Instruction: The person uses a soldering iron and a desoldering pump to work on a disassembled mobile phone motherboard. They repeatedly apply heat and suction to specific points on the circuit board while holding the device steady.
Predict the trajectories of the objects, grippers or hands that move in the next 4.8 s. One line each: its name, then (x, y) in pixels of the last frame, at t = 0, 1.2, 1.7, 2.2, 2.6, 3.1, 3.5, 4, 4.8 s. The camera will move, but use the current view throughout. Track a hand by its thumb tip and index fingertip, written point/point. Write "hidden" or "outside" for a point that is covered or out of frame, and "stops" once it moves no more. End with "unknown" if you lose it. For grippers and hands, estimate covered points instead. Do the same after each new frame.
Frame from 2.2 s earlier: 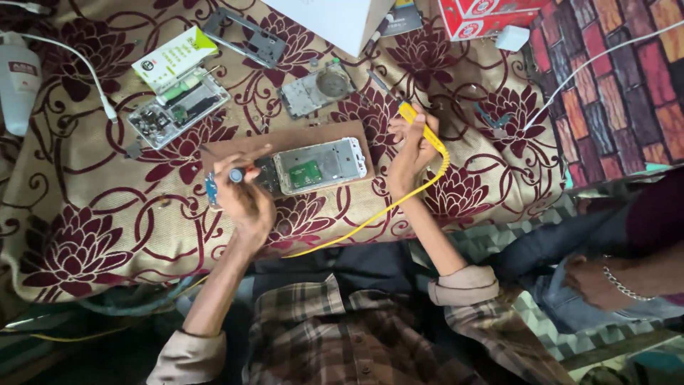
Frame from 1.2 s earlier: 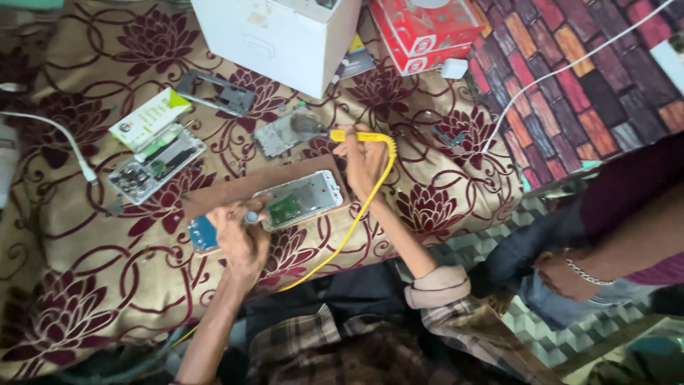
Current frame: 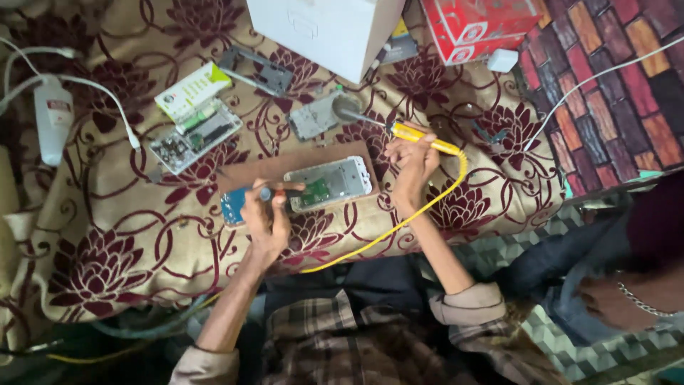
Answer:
yellow soldering iron: (405, 132) (404, 156) (410, 175) (406, 183) (405, 188) (405, 190) (397, 189) (397, 183) (382, 178)
black and orange screwdriver: (273, 194) (294, 189) (274, 179) (277, 191) (279, 193) (275, 191) (267, 190) stops
left hand: (281, 192)/(275, 189) (289, 190)/(293, 183) (274, 188)/(272, 171) (280, 187)/(280, 182) (283, 192)/(281, 189) (278, 193)/(272, 185) (271, 191)/(264, 185) stops
right hand: (433, 134)/(405, 124) (437, 160)/(406, 146) (444, 160)/(422, 168) (440, 172)/(410, 181) (440, 174)/(408, 184) (440, 177)/(409, 182) (425, 176)/(398, 182) (428, 175)/(396, 175) (404, 176)/(381, 170)

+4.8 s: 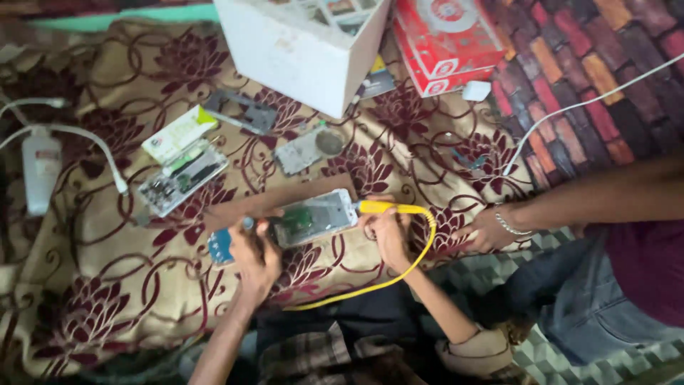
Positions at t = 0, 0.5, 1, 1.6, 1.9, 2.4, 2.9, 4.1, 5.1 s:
yellow soldering iron: (371, 206) (389, 216) (392, 216) (386, 215) (388, 215) (387, 214) (393, 213) (397, 213) (374, 154)
black and orange screwdriver: (254, 224) (269, 225) (275, 225) (275, 224) (275, 223) (274, 222) (279, 221) (275, 220) (271, 214)
left hand: (262, 221)/(254, 218) (274, 223)/(266, 219) (274, 229)/(272, 223) (273, 225)/(276, 224) (273, 227)/(274, 224) (273, 225)/(276, 223) (281, 224)/(280, 221) (277, 221)/(277, 218) (271, 223)/(274, 214)
right hand: (392, 204)/(369, 199) (413, 200)/(394, 210) (416, 203)/(393, 211) (408, 201)/(387, 210) (410, 200)/(389, 209) (408, 198)/(387, 209) (414, 195)/(394, 206) (420, 198)/(399, 205) (381, 149)/(374, 151)

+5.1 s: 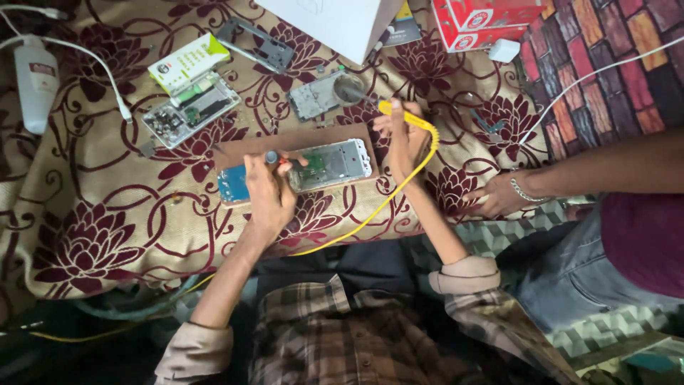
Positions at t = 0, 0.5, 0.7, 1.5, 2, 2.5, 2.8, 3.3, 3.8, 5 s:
yellow soldering iron: (389, 109) (379, 105) (395, 114) (392, 131) (401, 141) (385, 172) (378, 172) stops
black and orange screwdriver: (279, 159) (273, 157) (273, 157) (304, 188) (325, 209) (262, 153) (257, 159) (262, 160) (263, 160) (269, 161)
left hand: (278, 170)/(282, 160) (274, 166)/(276, 157) (275, 165)/(276, 158) (543, 337)/(586, 322) (320, 234)/(324, 206) (266, 160)/(268, 157) (261, 162)/(263, 160) (264, 169)/(267, 167) (265, 168)/(266, 163) (270, 170)/(272, 161)
right hand: (397, 103)/(388, 106) (386, 100)/(377, 105) (406, 114)/(396, 108) (406, 130)/(398, 117) (416, 144)/(401, 136) (408, 155)/(387, 160) (397, 161)/(377, 160) (390, 163)/(372, 163) (387, 162)/(370, 164) (393, 160)/(376, 163)

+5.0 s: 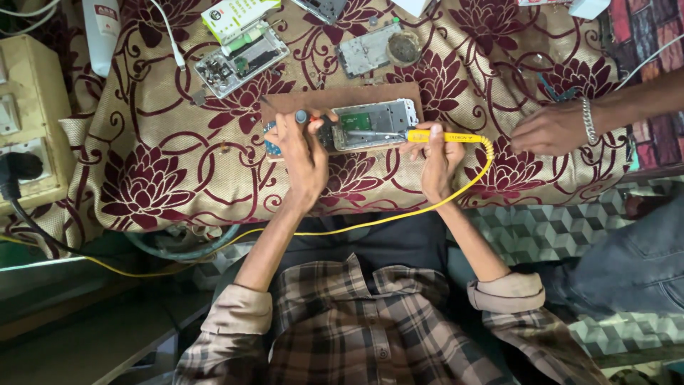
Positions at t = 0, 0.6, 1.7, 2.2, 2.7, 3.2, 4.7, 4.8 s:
black and orange screwdriver: (310, 118) (308, 118) (311, 119) (312, 119) (312, 120) (312, 119) (273, 144) (282, 143)
left hand: (311, 127)/(314, 117) (312, 130)/(315, 117) (311, 133)/(314, 119) (313, 125)/(315, 117) (313, 127)/(314, 118) (313, 124)/(315, 117) (277, 147)/(278, 143) (282, 145)/(283, 140)
right hand: (437, 126)/(418, 128) (432, 125)/(414, 125) (433, 121)/(415, 122) (434, 121)/(413, 123) (436, 124)/(415, 125) (436, 124)/(417, 126) (436, 147)/(422, 137) (434, 141)/(416, 135)

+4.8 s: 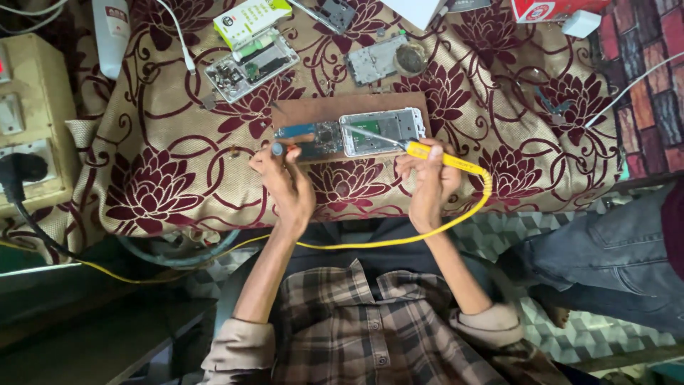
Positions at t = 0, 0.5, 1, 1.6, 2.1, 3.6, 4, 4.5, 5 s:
yellow soldering iron: (419, 151) (393, 142) (392, 124) (389, 117) (385, 119) (491, 122) (473, 125) (452, 115) (440, 121)
black and orange screwdriver: (286, 149) (298, 165) (301, 167) (297, 169) (292, 169) (190, 137) (190, 137) (190, 137) (244, 116)
left hand: (287, 151)/(289, 146) (297, 161)/(303, 161) (303, 162)/(305, 159) (298, 166)/(298, 163) (293, 171)/(297, 161) (65, 94)/outside (79, 100)/(51, 110) (174, 166)/(163, 169) (227, 127)/(219, 129)
right hand: (436, 149)/(419, 143) (407, 134)/(395, 135) (401, 112)/(394, 119) (393, 106)/(394, 120) (386, 111)/(391, 119) (515, 123)/(497, 120) (495, 125)/(480, 125) (466, 123)/(458, 108) (459, 126)/(443, 115)

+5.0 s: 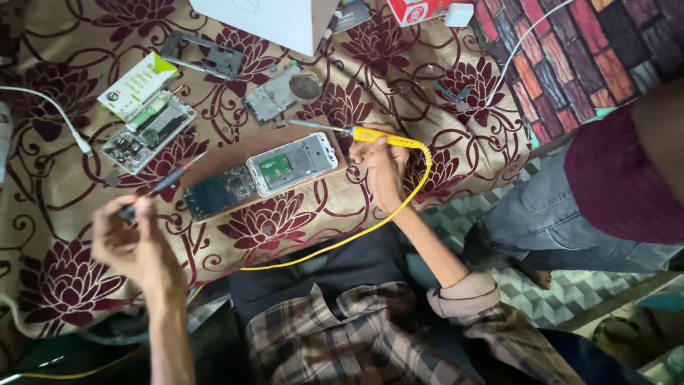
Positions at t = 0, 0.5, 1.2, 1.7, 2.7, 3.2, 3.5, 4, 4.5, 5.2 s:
yellow soldering iron: (364, 134) (371, 140) (365, 157) (359, 165) (352, 169) (353, 168) stops
black and orange screwdriver: (166, 183) (234, 158) (229, 175) (233, 183) (237, 180) (241, 180) stops
left hand: (149, 199)/(141, 203) (212, 169)/(206, 168) (216, 178)/(224, 171) (224, 184)/(229, 177) (228, 180)/(236, 175) (231, 177)/(236, 173) (233, 178)/(238, 175) (231, 178)/(237, 174) (232, 175)/(237, 172) (235, 174)/(240, 172)
right hand: (382, 134)/(366, 127) (391, 124)/(371, 131) (383, 141)/(363, 147) (372, 156)/(357, 160) (363, 159)/(351, 162) (365, 159)/(352, 163) (369, 158)/(354, 161) stops

